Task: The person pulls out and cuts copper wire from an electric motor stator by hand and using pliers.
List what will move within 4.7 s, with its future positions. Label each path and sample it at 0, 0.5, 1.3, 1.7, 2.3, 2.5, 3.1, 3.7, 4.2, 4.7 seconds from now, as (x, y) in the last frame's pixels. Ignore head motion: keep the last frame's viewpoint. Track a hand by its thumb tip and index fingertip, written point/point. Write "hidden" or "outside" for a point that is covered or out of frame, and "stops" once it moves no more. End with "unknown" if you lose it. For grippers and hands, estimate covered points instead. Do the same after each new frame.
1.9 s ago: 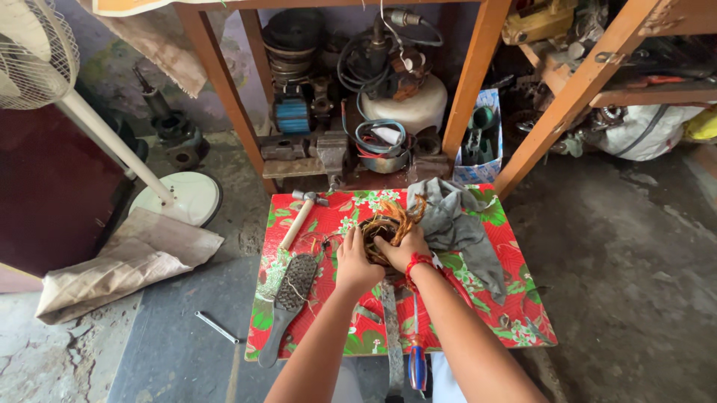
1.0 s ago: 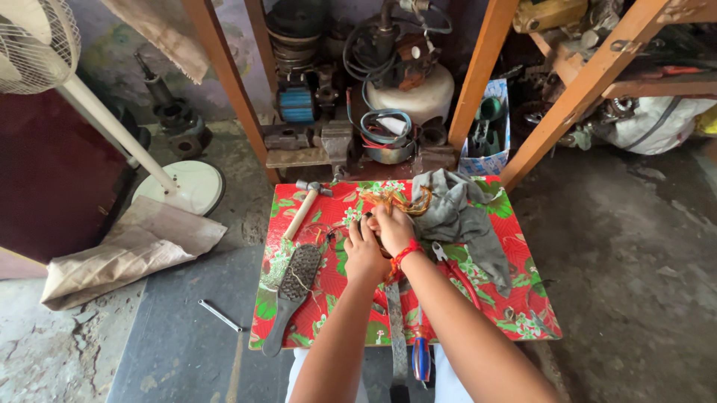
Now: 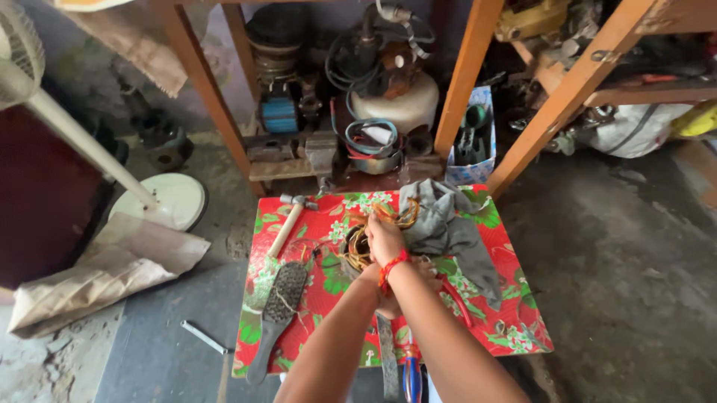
bundle of copper wire: (381, 213) (382, 215) (380, 209) (377, 218) (415, 222) (407, 214) (405, 214) (409, 234) (412, 206) (436, 243)
red-handled cutting pliers: (454, 297) (454, 297) (454, 297) (454, 297) (454, 297) (454, 297) (454, 297) (454, 297) (454, 297) (430, 304)
left hand: (409, 272)/(409, 244) (410, 277)/(408, 253) (414, 265)/(402, 249) (409, 226)/(395, 228) (371, 232)/(392, 236) (360, 233)/(382, 233) (404, 229)/(399, 242) (415, 277)/(419, 259) (413, 288)/(414, 282) (408, 268)/(411, 256)
right hand: (373, 213)/(373, 236) (391, 219)/(388, 242) (400, 210)/(393, 238) (358, 220)/(368, 227) (418, 226)/(411, 251) (412, 222)/(405, 246) (393, 214)/(389, 242) (427, 207)/(427, 213) (422, 221)/(433, 189) (418, 298)/(427, 281)

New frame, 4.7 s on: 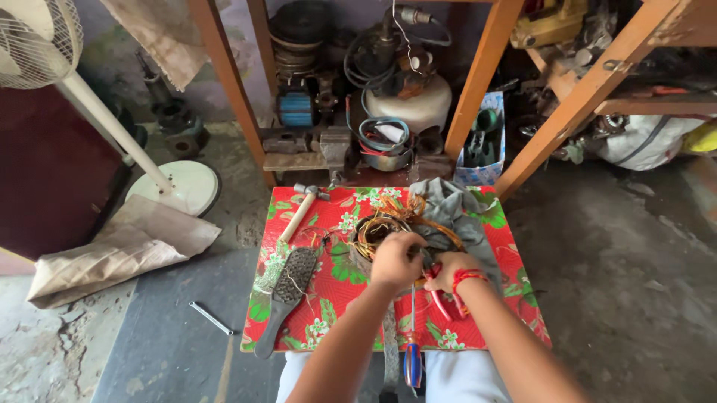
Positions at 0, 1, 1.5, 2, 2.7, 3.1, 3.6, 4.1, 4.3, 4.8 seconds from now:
motor stator with copper windings: (375, 238) (383, 244) (389, 247) stops
red-handled cutting pliers: (441, 290) (448, 287) (443, 282) (440, 279) (437, 276) (438, 275) (438, 276) (438, 277) (448, 280) (481, 303)
left hand: (420, 256)/(424, 245) (360, 240)/(373, 221) (367, 256)/(382, 239) (356, 267)/(359, 264) (370, 262)/(381, 257) (380, 277)/(382, 260) (378, 270)/(381, 261) (387, 285)/(386, 259) stops
right hand: (427, 288)/(436, 272) (434, 278)/(450, 266) (428, 283)/(441, 274) (427, 284)/(438, 274) (429, 283)/(437, 274) (429, 283)/(437, 274) (431, 283)/(437, 274) (429, 283)/(436, 275) (430, 282)/(442, 272) outside/(436, 401)

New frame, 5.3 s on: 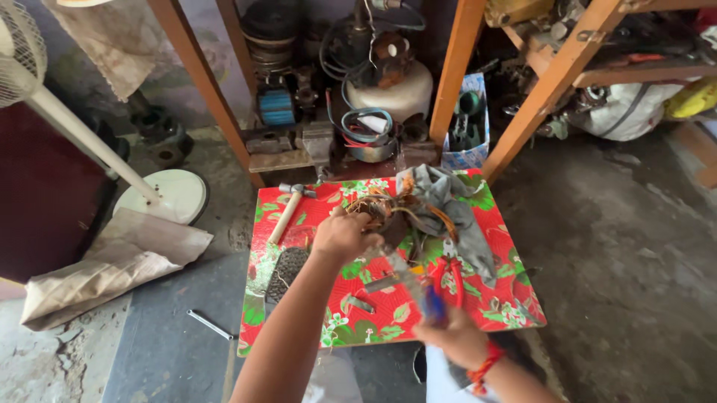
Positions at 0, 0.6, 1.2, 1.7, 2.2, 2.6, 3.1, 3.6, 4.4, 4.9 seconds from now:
motor stator with copper windings: (374, 222) (378, 213) (378, 207) (382, 210) (411, 225) (413, 230) (415, 237) (414, 236) stops
blue-handled screwdriver: (429, 298) (474, 231) (467, 219) (434, 232) (466, 240) (469, 238) (498, 270) (478, 255) (388, 197) (388, 197)
long flat metal blade with black handle: (409, 282) (448, 232) (444, 215) (508, 228) (508, 228) (508, 228) (508, 228) (508, 228) (486, 231) (488, 229)
left hand: (381, 244)/(371, 226) (388, 238)/(377, 223) (397, 235)/(383, 222) (403, 236)/(387, 224) (441, 255)/(424, 237) (430, 270)/(412, 243) (416, 275)/(408, 248) (416, 280)/(413, 251) stops
right hand: (418, 331)/(425, 333) (476, 248)/(482, 234) (487, 231)/(480, 212) (425, 245)/(439, 228) (468, 251)/(476, 239) (488, 238)/(481, 242) (525, 277)/(511, 280) (497, 270)/(488, 258) (498, 230)/(526, 231) (513, 235)/(538, 218)

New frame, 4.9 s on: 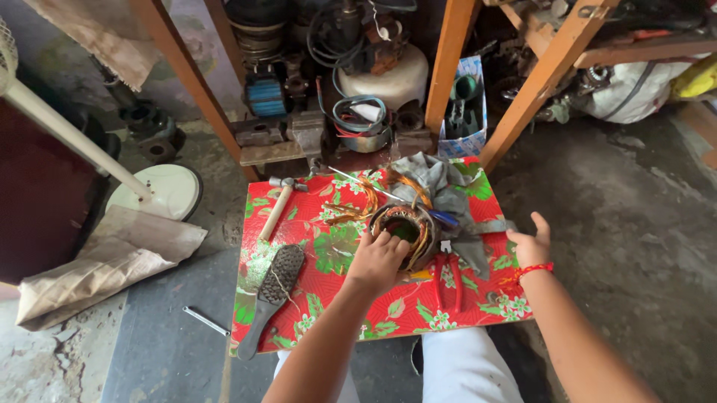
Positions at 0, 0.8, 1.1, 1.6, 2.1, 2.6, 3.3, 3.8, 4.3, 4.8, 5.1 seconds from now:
motor stator with copper windings: (403, 233) (366, 239) (366, 238) (365, 235) (363, 236) (365, 237) (360, 235) (361, 236) stops
red-handled cutting pliers: (447, 274) (447, 274) (447, 274) (447, 274) (447, 274) (447, 274) (447, 274) (436, 276) (427, 277) (432, 296) (419, 307)
long flat metal blade with black handle: (484, 226) (429, 206) (434, 199) stops
left hand: (409, 282)/(403, 251) (380, 278)/(365, 250) (372, 269)/(362, 245) (366, 256)/(345, 211) (371, 270)/(343, 211) (379, 270)/(340, 213) (379, 269)/(340, 213) (378, 270)/(339, 215) (374, 256)/(340, 214) (372, 251)/(339, 215) (364, 252)/(338, 215)
right hand: (510, 232)/(536, 214) (437, 211)/(447, 189) (379, 247)/(382, 205) (370, 243)/(375, 217) (372, 252)/(383, 224) (371, 250)/(381, 205) (359, 236)/(379, 205) (371, 247)/(380, 205) (426, 289)/(445, 261) (450, 285)/(444, 284) (436, 280)/(448, 300)

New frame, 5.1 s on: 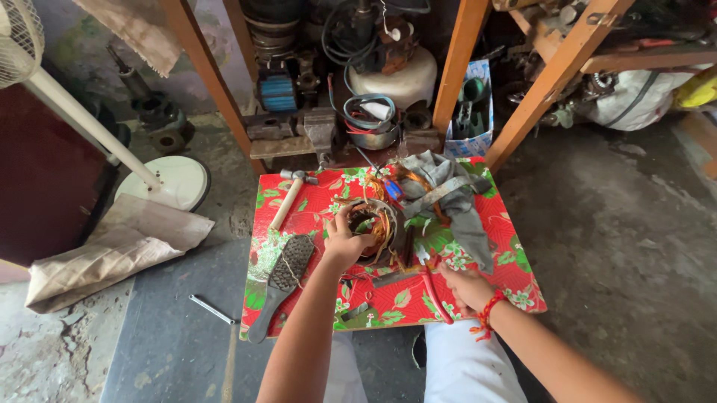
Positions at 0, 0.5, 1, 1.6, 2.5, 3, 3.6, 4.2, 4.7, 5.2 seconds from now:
motor stator with copper windings: (373, 229) (370, 231) (370, 231) (369, 220) stops
red-handled cutting pliers: (436, 284) hidden (385, 228) (397, 216) (404, 221) (392, 229) (372, 219) (392, 222) (377, 214) (373, 224)
left hand: (372, 242)/(346, 206) (380, 251)/(347, 205) (387, 264)/(348, 204) (386, 249)/(350, 191) (383, 259)/(352, 192) (383, 258)/(351, 191) (382, 259)/(353, 192) (384, 254)/(343, 190) stops
right hand: (441, 270)/(453, 290) (407, 225)/(412, 232) (393, 226)/(411, 224) (390, 219)/(405, 213) (411, 243)/(419, 235) (415, 255)/(412, 259) (408, 266)/(397, 260) (405, 258)/(405, 258) (408, 254)/(398, 246) (407, 265)/(407, 263)

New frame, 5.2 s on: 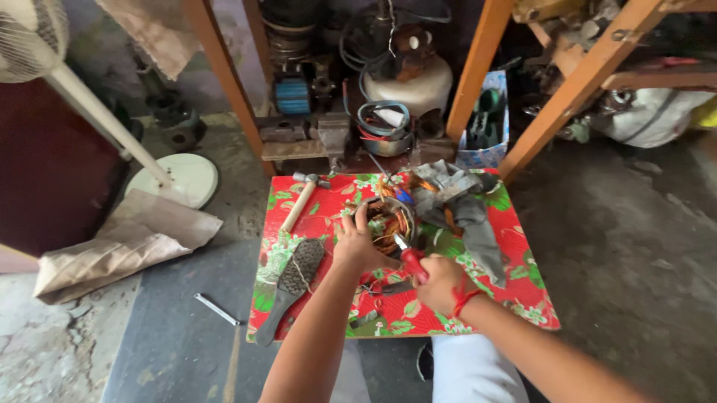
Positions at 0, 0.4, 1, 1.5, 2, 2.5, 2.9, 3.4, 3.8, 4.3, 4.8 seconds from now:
red-handled cutting pliers: (413, 262) (422, 262) (411, 256) (408, 258) (413, 257) (426, 256) (407, 255) (419, 232) (426, 258) (430, 257) (405, 252)
left hand: (399, 269)/(362, 199) (390, 272)/(375, 188) (382, 272)/(379, 191) (380, 269)/(378, 189) (381, 269)/(373, 191) (382, 269)/(375, 192) (381, 268)/(374, 188) (383, 270)/(373, 191) stops
right hand: (421, 281)/(421, 279) (424, 270)/(402, 266) (408, 278)/(417, 286) (409, 277)/(415, 281) (427, 281)/(410, 265) (429, 272)/(406, 272) (411, 281)/(407, 281) (436, 244)/(433, 238) (442, 276)/(412, 267) (447, 261)/(411, 269) (411, 285)/(401, 281)

